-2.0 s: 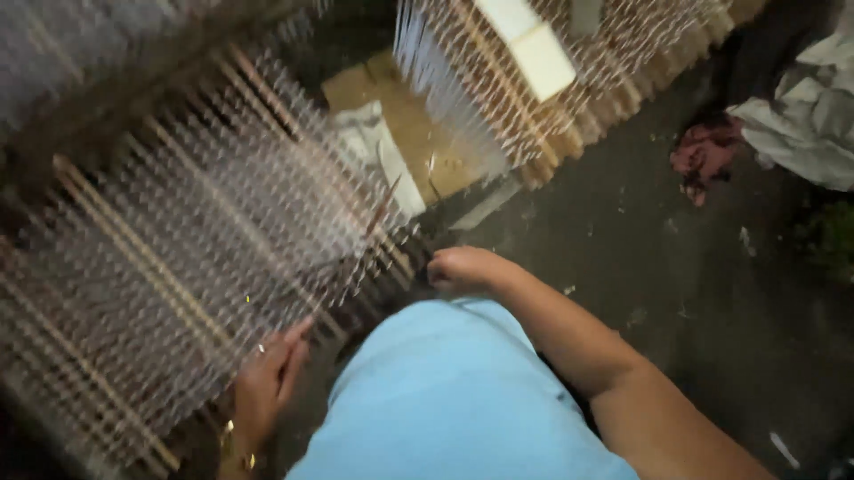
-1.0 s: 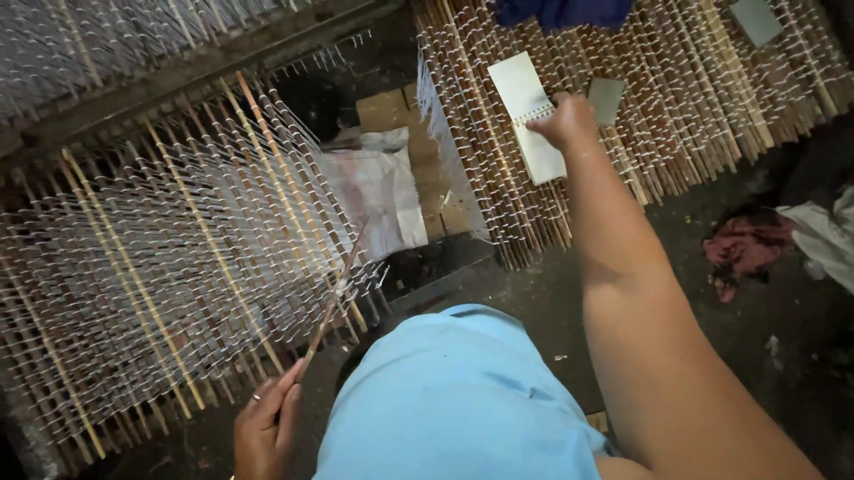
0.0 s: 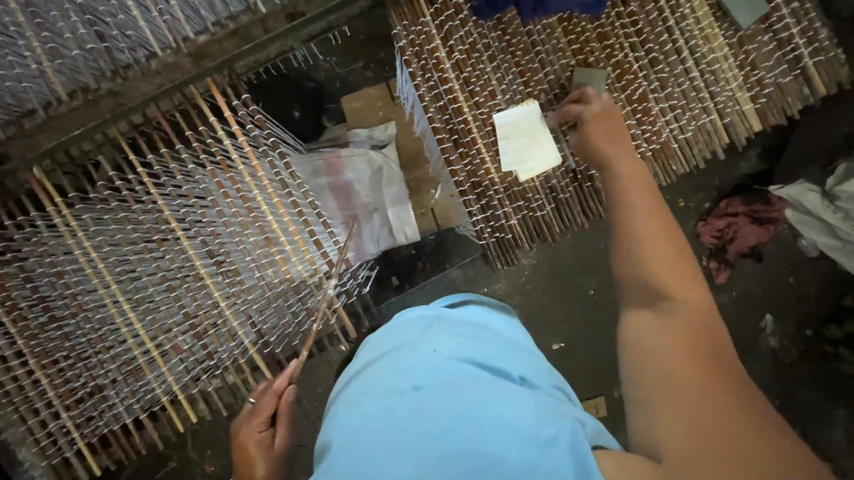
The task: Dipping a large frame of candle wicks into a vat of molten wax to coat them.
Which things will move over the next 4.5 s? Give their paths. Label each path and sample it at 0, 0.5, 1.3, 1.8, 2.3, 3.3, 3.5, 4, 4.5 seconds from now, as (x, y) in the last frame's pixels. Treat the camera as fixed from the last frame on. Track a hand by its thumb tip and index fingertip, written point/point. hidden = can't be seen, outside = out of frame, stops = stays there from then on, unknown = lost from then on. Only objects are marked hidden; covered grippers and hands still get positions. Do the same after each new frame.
small white spiral notebook: (526, 140) (526, 140) (514, 125) (522, 115) (671, 94) (668, 115) stops
flat dark grey rectangular card: (588, 83) (582, 87) (522, 121) (531, 111) (709, 71) hidden hidden hidden hidden
thin wooden stick with wax blob: (323, 301) (323, 299) (321, 302) (329, 298) (346, 287) (279, 313) (261, 312) (261, 323) (229, 347)
left hand: (291, 390)/(295, 363) (289, 395)/(292, 369) (287, 396)/(291, 369) (295, 387)/(300, 362) (309, 373)/(313, 351) (208, 399)/(224, 369) (183, 407)/(196, 378) (189, 417)/(200, 387) (167, 447)/(176, 419)
right hand: (577, 132)/(548, 120) (559, 106)/(600, 84) (498, 146)/(532, 113) (515, 140)/(545, 106) (676, 71)/(728, 72) (480, 246)/(485, 248) (469, 251)/(480, 249) (454, 230)/(448, 226) (424, 222)/(435, 219)

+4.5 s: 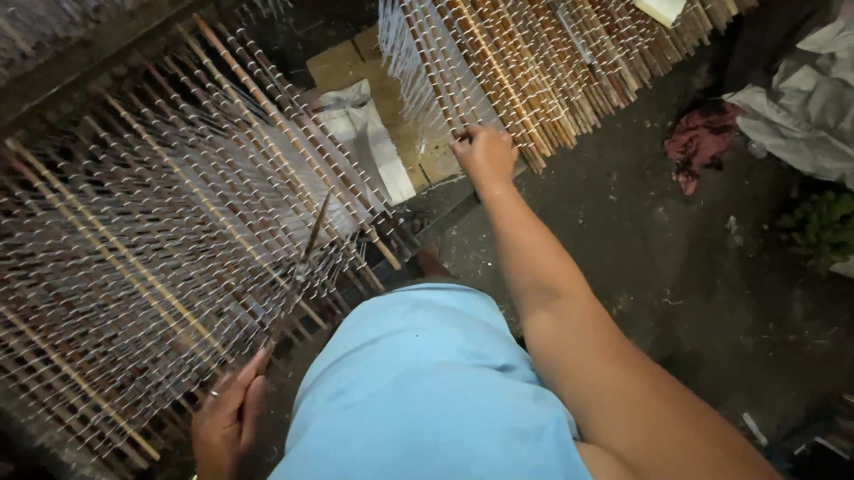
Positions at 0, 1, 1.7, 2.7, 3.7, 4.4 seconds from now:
thin wooden stick with wax blob: (298, 277) (260, 108) (708, 409) (543, 353) (473, 403) (479, 411)
three bamboo rods with hanging white wicks: (451, 73) (582, 107) (654, 423) hidden outside outside
left hand: (262, 381)/(263, 354) (214, 250)/(232, 213) (568, 414)/(598, 389) (486, 366)/(494, 362) (438, 407)/(436, 402) (442, 414)/(442, 409)
right hand: (451, 140)/(459, 139) (649, 255)/(668, 245) outside unknown

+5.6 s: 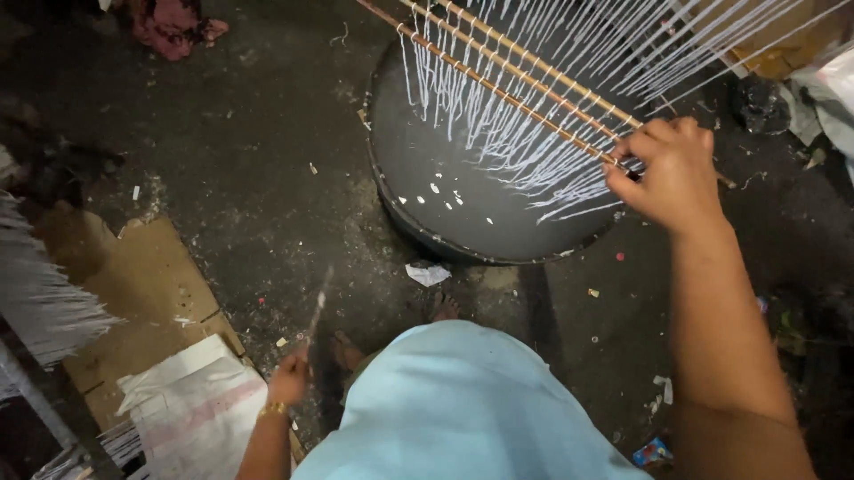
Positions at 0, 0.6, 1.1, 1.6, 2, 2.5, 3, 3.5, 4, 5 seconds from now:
thin wooden stick with wax blob: (316, 313) (420, 184) (414, 141) (411, 137) (408, 112) (424, 127) (448, 151) (466, 163) (489, 179) (283, 258)
three bamboo rods with hanging white wicks: (527, 80) (498, 108) (492, 98) (495, 101) (497, 102) (494, 104) (489, 113) (487, 114) (482, 112) (486, 124)
left hand: (305, 353)/(309, 355) (380, 242)/(382, 223) (383, 196)/(378, 179) (380, 186)/(376, 170) (380, 163)/(377, 149) (393, 167)/(389, 155) (414, 189)/(412, 175) (430, 202)/(429, 190) (449, 216)/(449, 201) (283, 304)/(282, 299)
right hand: (613, 169)/(622, 160) (582, 188)/(595, 182) (581, 185)/(598, 176) (581, 183)/(597, 176) (583, 185)/(599, 178) (577, 186)/(595, 180) (563, 194)/(579, 188) (563, 200)/(577, 196) (557, 201)/(570, 195) (551, 208)/(561, 201)

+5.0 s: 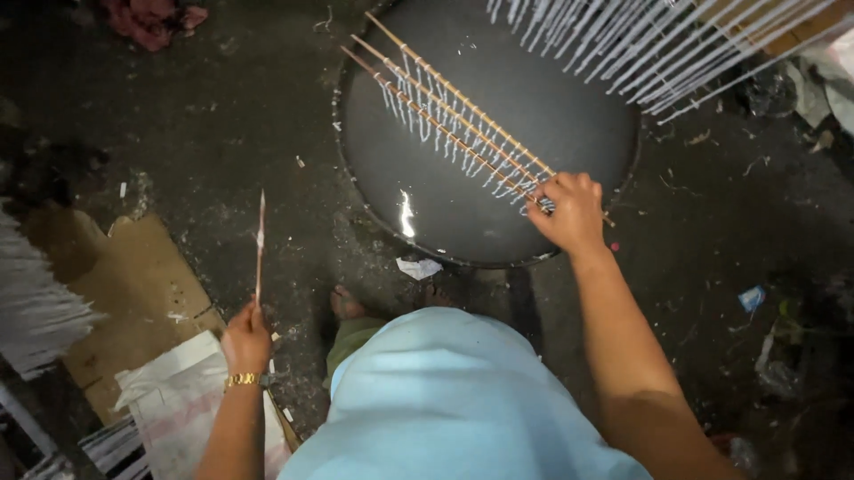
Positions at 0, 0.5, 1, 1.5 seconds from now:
thin wooden stick with wax blob: (259, 260) (278, 324) (288, 320) (287, 317)
left hand: (259, 307)/(259, 302) (273, 367)/(276, 368) (283, 360)/(285, 357) (281, 360)/(284, 364)

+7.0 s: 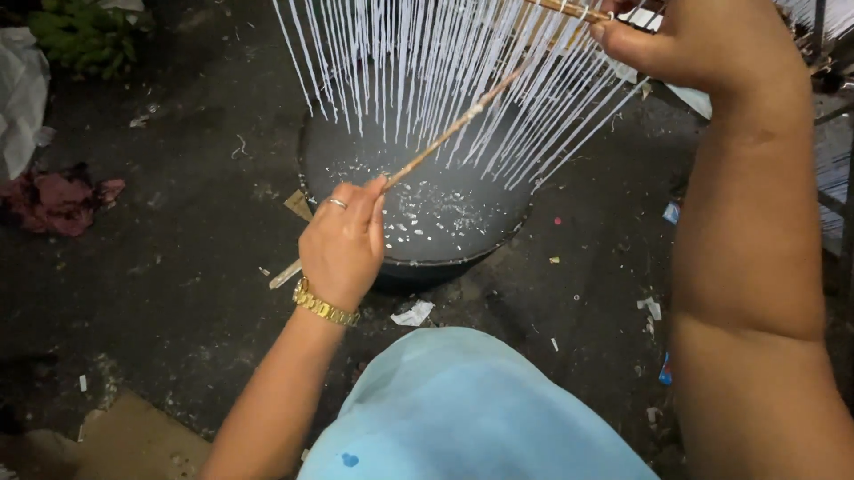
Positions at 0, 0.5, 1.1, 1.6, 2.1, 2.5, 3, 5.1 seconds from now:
thin wooden stick with wax blob: (434, 144) (423, 211) (412, 161) (425, 122) (415, 201) (380, 240) (326, 139) (310, 384)
left hand: (376, 200)/(382, 182) (388, 241)/(391, 234) (367, 246)/(370, 217) (387, 187)/(387, 159) (386, 242)/(390, 229) (348, 275)/(356, 276) (297, 232)/(293, 204) (317, 427)/(328, 423)

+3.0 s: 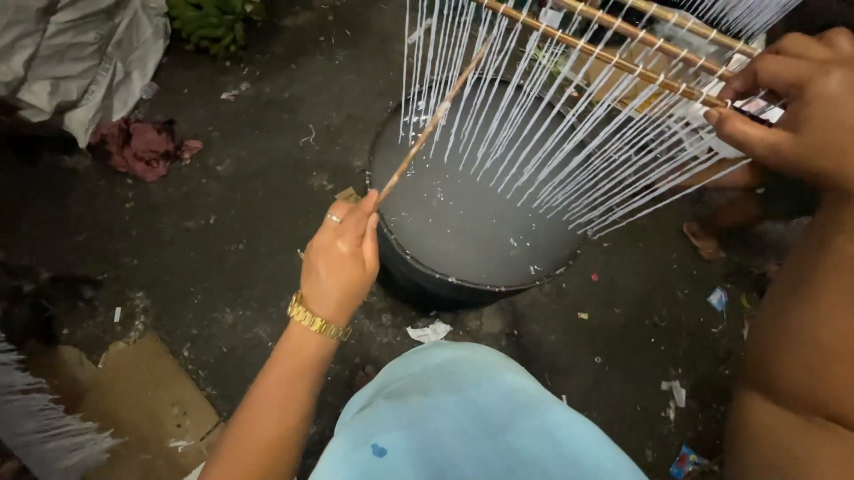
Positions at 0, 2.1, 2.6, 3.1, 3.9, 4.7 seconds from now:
thin wooden stick with wax blob: (418, 144) (327, 370) (369, 403) outside outside outside
three bamboo rods with hanging white wicks: (607, 37) hidden hidden (169, 254) outside outside
left hand: (369, 221)/(373, 195) (323, 413)/(333, 413) (386, 450)/(385, 440) outside outside outside

